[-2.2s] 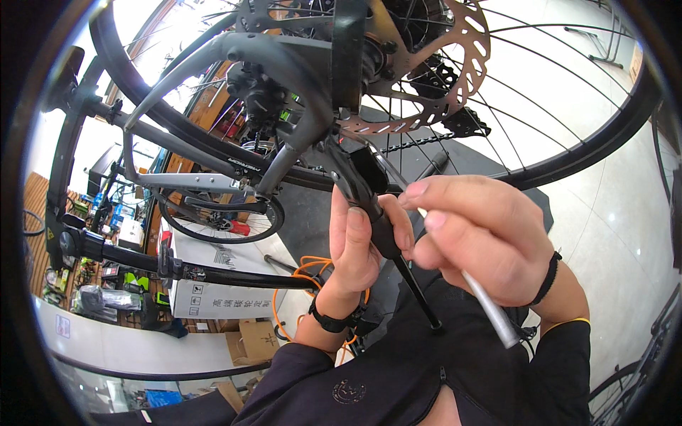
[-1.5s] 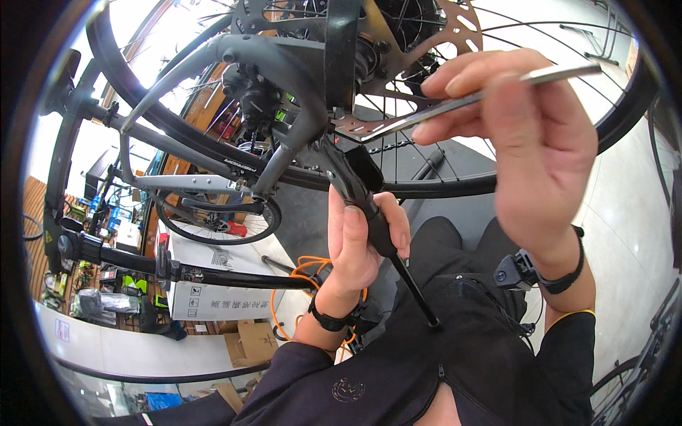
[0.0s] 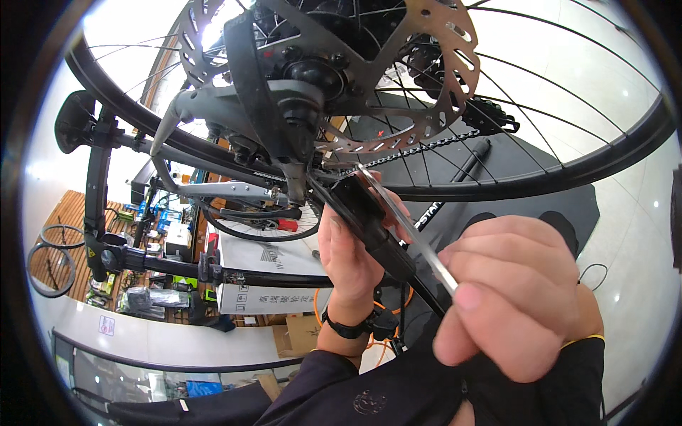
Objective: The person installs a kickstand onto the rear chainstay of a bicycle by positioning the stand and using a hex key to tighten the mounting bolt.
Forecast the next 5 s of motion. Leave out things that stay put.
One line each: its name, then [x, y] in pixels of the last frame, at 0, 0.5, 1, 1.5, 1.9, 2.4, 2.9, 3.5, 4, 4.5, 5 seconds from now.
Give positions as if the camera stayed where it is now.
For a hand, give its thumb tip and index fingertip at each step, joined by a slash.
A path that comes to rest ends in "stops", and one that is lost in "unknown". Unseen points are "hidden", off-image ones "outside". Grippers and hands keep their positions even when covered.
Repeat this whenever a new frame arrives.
silver hex key: [410, 229] [414, 206] [419, 182] [419, 123] [416, 261] [374, 299] [363, 312] [351, 320] [371, 270] [414, 108] [387, 253]
left hand: [316, 222]/[365, 174] [331, 225]/[375, 173] [328, 221]/[376, 184] [328, 210]/[379, 181] [334, 212]/[374, 197] [335, 214]/[375, 191] [336, 209]/[371, 187] [343, 203]/[382, 196] [340, 210]/[383, 201] stops
right hand: [416, 346]/[467, 293] [453, 291]/[486, 186] [521, 174]/[490, 142] [500, 26]/[473, 43] [506, 353]/[544, 240] [380, 418]/[419, 375] [390, 416]/[422, 354] [381, 393]/[393, 356] [490, 395]/[492, 275] outside [476, 395]/[505, 292]

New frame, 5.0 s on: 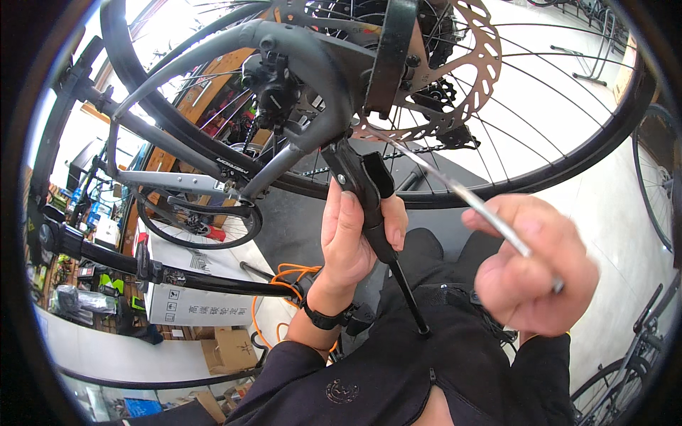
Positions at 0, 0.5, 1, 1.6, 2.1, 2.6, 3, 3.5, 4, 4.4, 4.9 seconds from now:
silver hex key: [456, 189] [435, 223] [474, 167] [443, 218] [473, 171] [422, 243] [441, 238] [471, 190] [468, 131] [477, 140] [456, 104]
left hand: [339, 193]/[380, 182] [339, 193]/[380, 184] [339, 199]/[378, 187] [302, 192]/[402, 144] [327, 182]/[400, 137] [332, 192]/[398, 137] [342, 194]/[387, 144] [336, 193]/[394, 147] [333, 194]/[391, 128] [336, 198]/[403, 128] [332, 197]/[403, 125]
right hand: [541, 263]/[532, 202] [486, 342]/[495, 260] [564, 191]/[537, 158] [507, 343]/[518, 254] [578, 201]/[543, 164] [440, 354]/[467, 288] [461, 328]/[480, 263] [532, 235]/[531, 208] [578, 104]/[539, 107] [589, 120]/[540, 110] [553, 49]/[519, 52]

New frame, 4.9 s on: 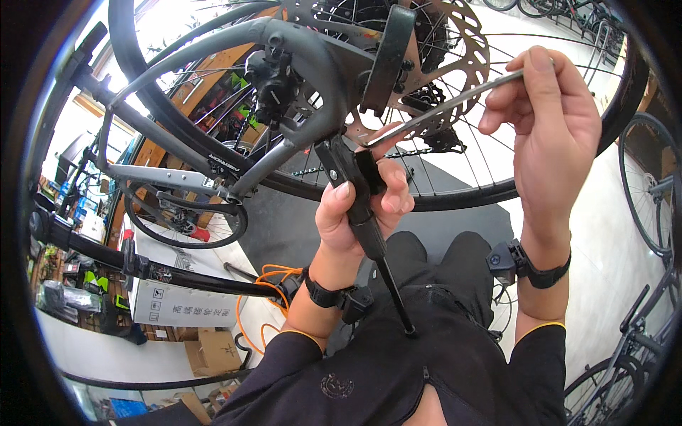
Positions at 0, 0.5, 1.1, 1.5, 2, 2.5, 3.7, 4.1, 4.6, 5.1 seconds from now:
silver hex key: [448, 105] [458, 146] [422, 216] [436, 215] [468, 181] [459, 176] [461, 127] [461, 152] [427, 212] [418, 219]
left hand: [326, 190]/[395, 125] [334, 182]/[396, 128] [341, 187]/[399, 136] [327, 179]/[388, 142] [327, 176]/[388, 138] [324, 183]/[389, 134] [322, 181]/[397, 129] [320, 179]/[400, 132] [335, 181]/[401, 124] [323, 187]/[383, 144]
right hand: [541, 58]/[509, 60] [558, 139]/[534, 129] [426, 320]/[468, 274] [453, 305]/[483, 254] [520, 228]/[523, 202] [558, 177]/[527, 147] [559, 104]/[518, 101] [560, 158]/[523, 143] [458, 315]/[477, 248] [411, 330]/[446, 270]

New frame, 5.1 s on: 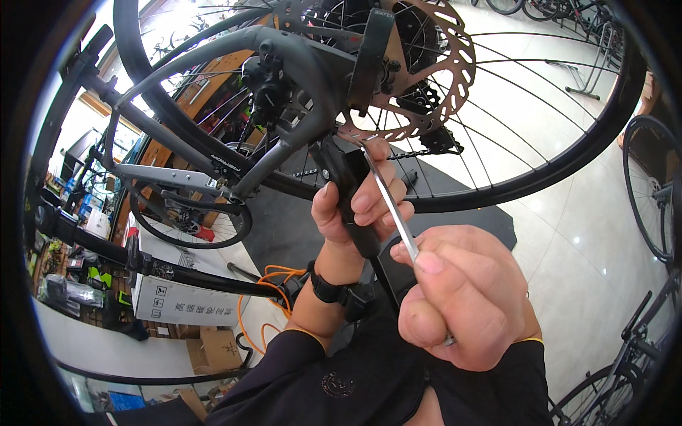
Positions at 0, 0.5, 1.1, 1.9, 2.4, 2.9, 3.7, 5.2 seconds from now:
silver hex key: [396, 216] [402, 219] [390, 208] [423, 181] [424, 168] [372, 215] [447, 130] [442, 94]
left hand: [318, 186]/[376, 146] [323, 183]/[379, 148] [327, 187]/[378, 149] [323, 186]/[379, 140] [330, 178]/[379, 133] [322, 186]/[386, 128] [326, 183]/[373, 132] [331, 187]/[364, 126]
right hand: [388, 324]/[423, 267] [403, 311]/[425, 249] [399, 250]/[396, 206] [470, 182]/[432, 170] [470, 169]/[436, 156] [341, 275]/[373, 221] [509, 99]/[454, 114] [518, 39]/[507, 45]

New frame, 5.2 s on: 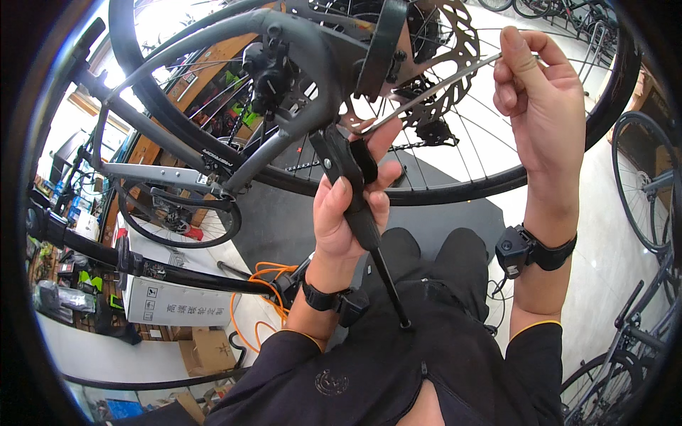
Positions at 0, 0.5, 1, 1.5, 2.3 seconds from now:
silver hex key: [439, 86] [442, 105] [449, 138] [405, 208] [424, 192]
right hand: [515, 36]/[503, 41] [511, 71]/[482, 76] [521, 135]/[494, 123] [408, 262]/[426, 230] [428, 221]/[440, 206]

